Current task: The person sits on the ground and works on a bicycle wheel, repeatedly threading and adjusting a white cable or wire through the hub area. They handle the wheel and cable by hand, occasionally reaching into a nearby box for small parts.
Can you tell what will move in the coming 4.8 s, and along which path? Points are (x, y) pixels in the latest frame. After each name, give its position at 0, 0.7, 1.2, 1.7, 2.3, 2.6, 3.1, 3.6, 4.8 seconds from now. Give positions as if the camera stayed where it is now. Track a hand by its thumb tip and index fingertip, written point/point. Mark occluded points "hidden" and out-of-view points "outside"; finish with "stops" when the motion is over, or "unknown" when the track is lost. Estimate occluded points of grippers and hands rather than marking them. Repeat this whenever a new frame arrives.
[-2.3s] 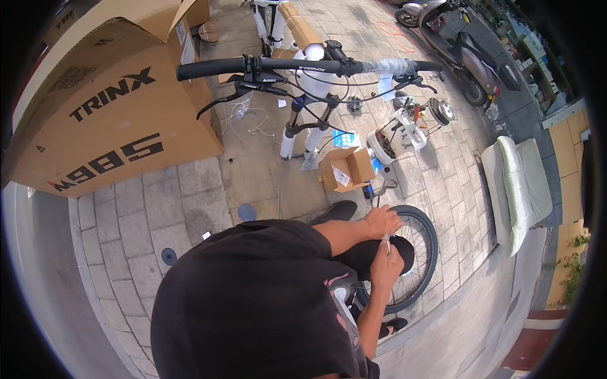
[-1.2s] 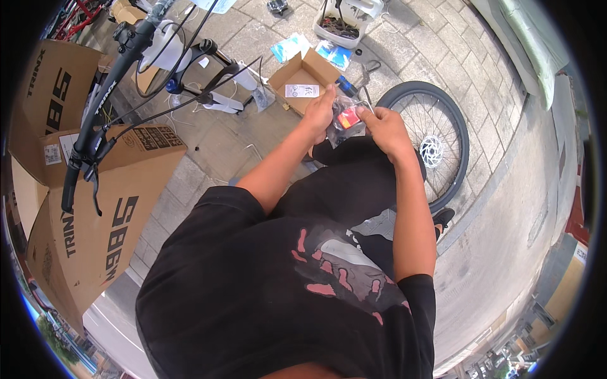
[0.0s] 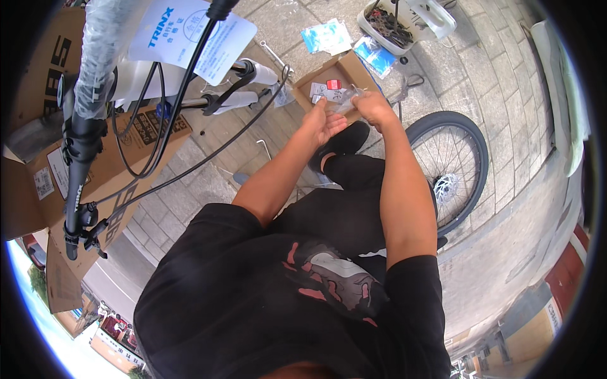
silver L-shaped hex key: (357, 90) (360, 90) (358, 96) (377, 108) (463, 225) (421, 274) stops
clear plastic parts bag: (341, 100) (337, 101) (335, 108) (317, 132) (284, 156) stops
small open cardboard box: (334, 86) (334, 86) (334, 86) (334, 86) (334, 86) (334, 86) (316, 90) (301, 87) (301, 89)
left hand: (325, 100)/(335, 112) (322, 102)/(321, 99) (321, 117)/(321, 112) (299, 136)/(303, 132) (272, 148)/(264, 136) (313, 103)/(314, 95) (304, 87)/(302, 88) (297, 87)/(293, 88) (292, 95)/(288, 93)
right hand: (352, 98)/(354, 105) (357, 96)/(360, 104) (357, 106)/(363, 108) (375, 114)/(381, 112) (460, 225)/(458, 227) (417, 271)/(414, 277) stops

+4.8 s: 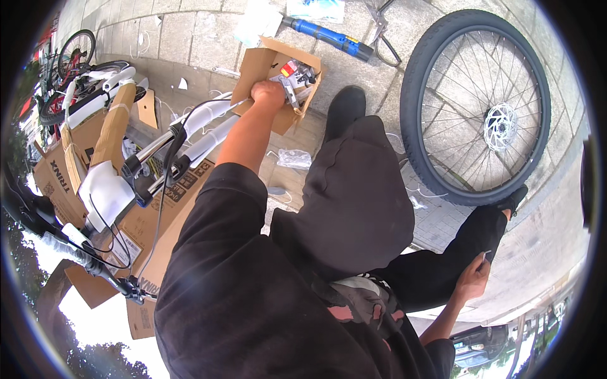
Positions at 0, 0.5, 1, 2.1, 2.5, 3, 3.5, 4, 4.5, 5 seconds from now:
red reflector: (288, 69) (288, 69) (288, 69) (288, 69) (288, 69) (288, 69) (276, 71) (266, 70) stops
left hand: (274, 94)/(272, 93) (272, 90)/(271, 87) (268, 86)/(265, 84) (275, 96)/(275, 93) (279, 89)/(279, 87) (272, 91)/(273, 89) (287, 83)/(285, 83) (290, 91)/(287, 89) (292, 96)/(292, 95) (295, 94)/(305, 87)

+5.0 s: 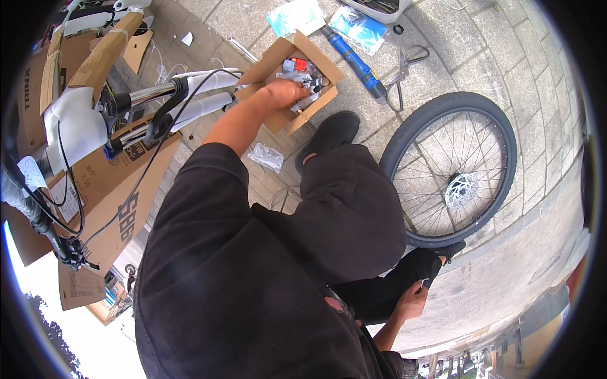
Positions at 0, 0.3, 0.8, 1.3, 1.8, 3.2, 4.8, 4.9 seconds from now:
small open cardboard box: (291, 81) (291, 81) (297, 87) (298, 88) (298, 88) (299, 91) (298, 100) (298, 100)
left hand: (294, 96)/(305, 94) (292, 103)/(303, 99) (300, 100)/(298, 98) (311, 88)/(310, 94) (314, 106)/(309, 103) (295, 112)/(296, 109) stops

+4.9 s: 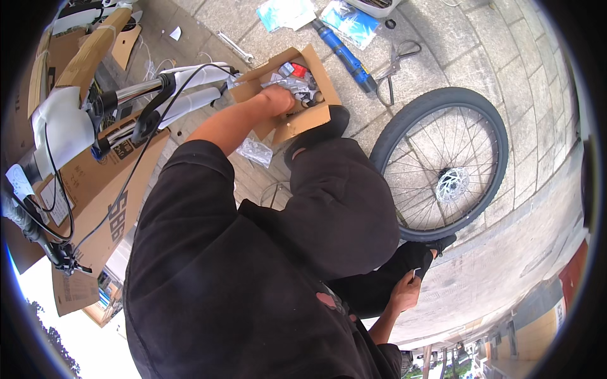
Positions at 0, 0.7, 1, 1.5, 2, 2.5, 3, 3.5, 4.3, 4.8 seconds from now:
left hand: (282, 105)/(280, 105) (301, 98)/(299, 103) (290, 113)/(293, 109) (293, 111)/(295, 105) (298, 114)/(306, 109) (302, 115)/(308, 112) (303, 113)/(306, 109) (302, 110)/(297, 105) (300, 114)/(307, 112) (300, 114)/(305, 109)

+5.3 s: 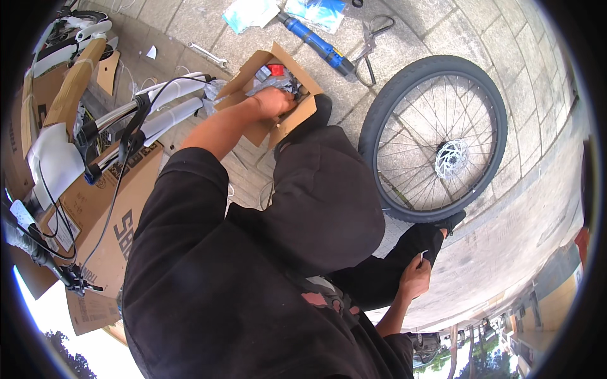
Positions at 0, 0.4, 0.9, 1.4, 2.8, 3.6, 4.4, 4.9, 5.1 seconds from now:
silver L-shaped hex key: (421, 257) (421, 256) (421, 256) (421, 256) (421, 253) (418, 254) (419, 254) (421, 275) (369, 325)
left hand: (284, 108)/(290, 104) (284, 106)/(287, 102) (279, 111)/(283, 103) (284, 107)/(297, 100) (294, 102)/(300, 98) (282, 98)/(285, 93) (279, 97)/(276, 90) (266, 140)/(274, 142) (325, 334)/(328, 327)
right hand: (421, 256)/(420, 263) (421, 255)/(420, 262) (421, 255)/(419, 263) (420, 256)/(419, 262) (421, 257)/(419, 265) (418, 256)/(415, 263) (420, 257)/(416, 265) (414, 278)/(417, 271) (361, 328)/(375, 322)

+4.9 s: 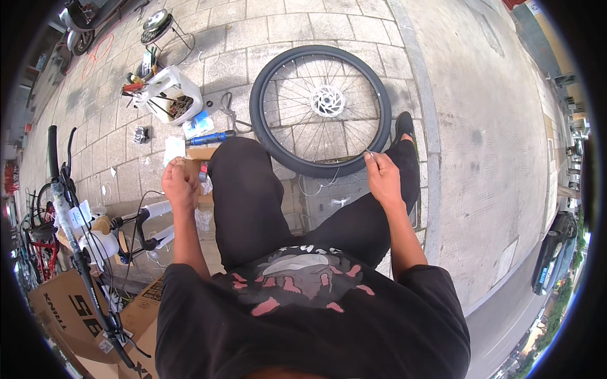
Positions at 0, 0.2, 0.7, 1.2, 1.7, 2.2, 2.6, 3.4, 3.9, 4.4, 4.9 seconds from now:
silver L-shaped hex key: (370, 154) (310, 190) (320, 225) (350, 147) (341, 99) (332, 97) (331, 97) (333, 98) (333, 99) (334, 99) (340, 99)
small dark rotor bolt: hidden (247, 196) (307, 223) (338, 150) (337, 103) hidden hidden hidden hidden hidden hidden
left hand: (182, 161)/(187, 162) (240, 195)/(249, 198) (303, 219)/(306, 228) (338, 155)/(340, 169) (370, 154)/(368, 149) (348, 142)/(348, 129) (341, 138)/(346, 124) stops
right hand: (366, 160)/(367, 158) (309, 198)/(307, 181) (315, 232)/(312, 220) (348, 152)/(348, 146) (338, 103)/(340, 103) (332, 102)/(334, 102) (331, 102)/(333, 102) (330, 102)/(336, 104) stops

